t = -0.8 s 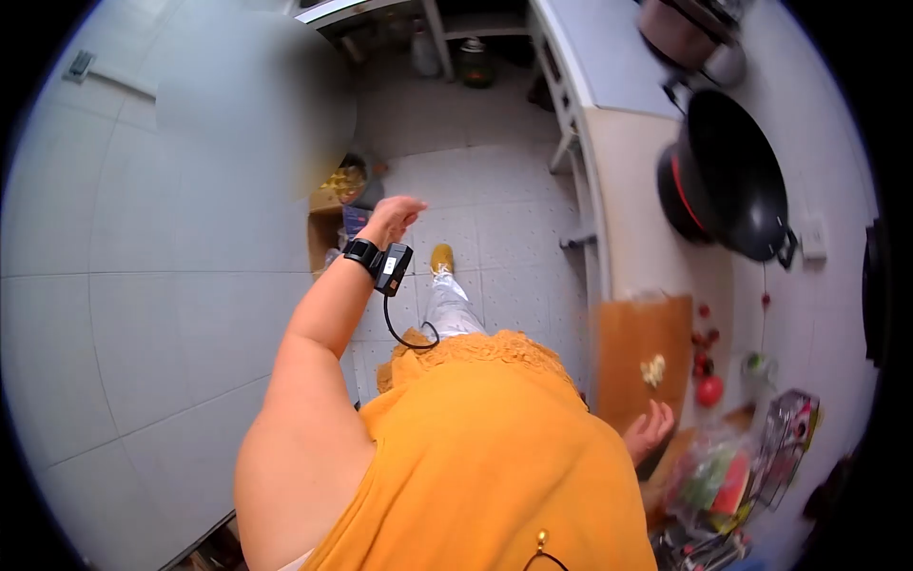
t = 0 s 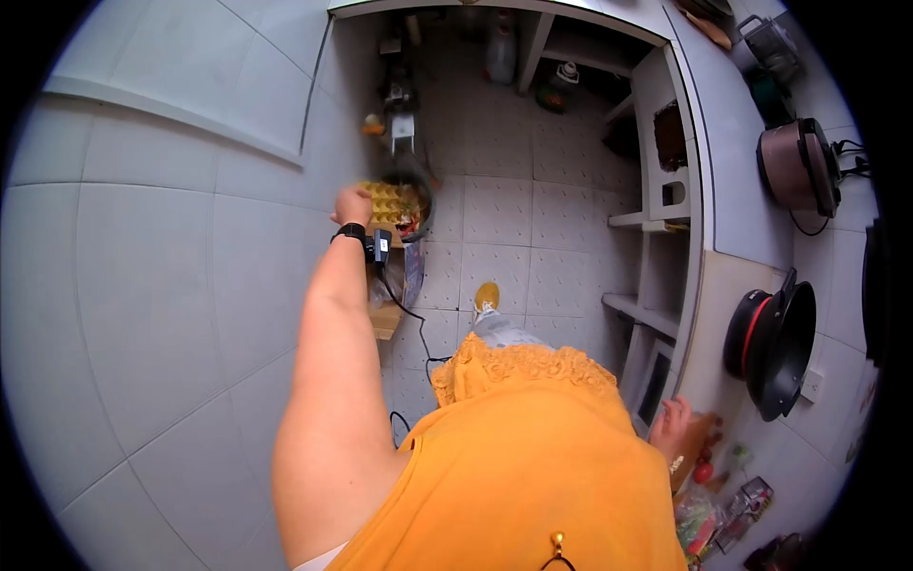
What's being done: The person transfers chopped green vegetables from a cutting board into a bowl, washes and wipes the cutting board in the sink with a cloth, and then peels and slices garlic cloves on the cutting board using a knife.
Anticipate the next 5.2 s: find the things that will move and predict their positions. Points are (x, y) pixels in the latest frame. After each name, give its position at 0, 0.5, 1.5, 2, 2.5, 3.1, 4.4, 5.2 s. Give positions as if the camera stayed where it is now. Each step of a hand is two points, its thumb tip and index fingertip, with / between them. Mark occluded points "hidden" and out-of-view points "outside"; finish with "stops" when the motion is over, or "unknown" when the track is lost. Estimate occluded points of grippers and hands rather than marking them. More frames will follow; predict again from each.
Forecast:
left hand: (365, 198)/(365, 192) (365, 184)/(348, 175) (351, 199)/(355, 206) (337, 22)/(342, 30) outside unknown
right hand: (664, 417)/(665, 405) (668, 389)/(668, 377) (657, 328)/(656, 318) (655, 130)/(648, 120) (645, 60)/(642, 53) outside outside outside

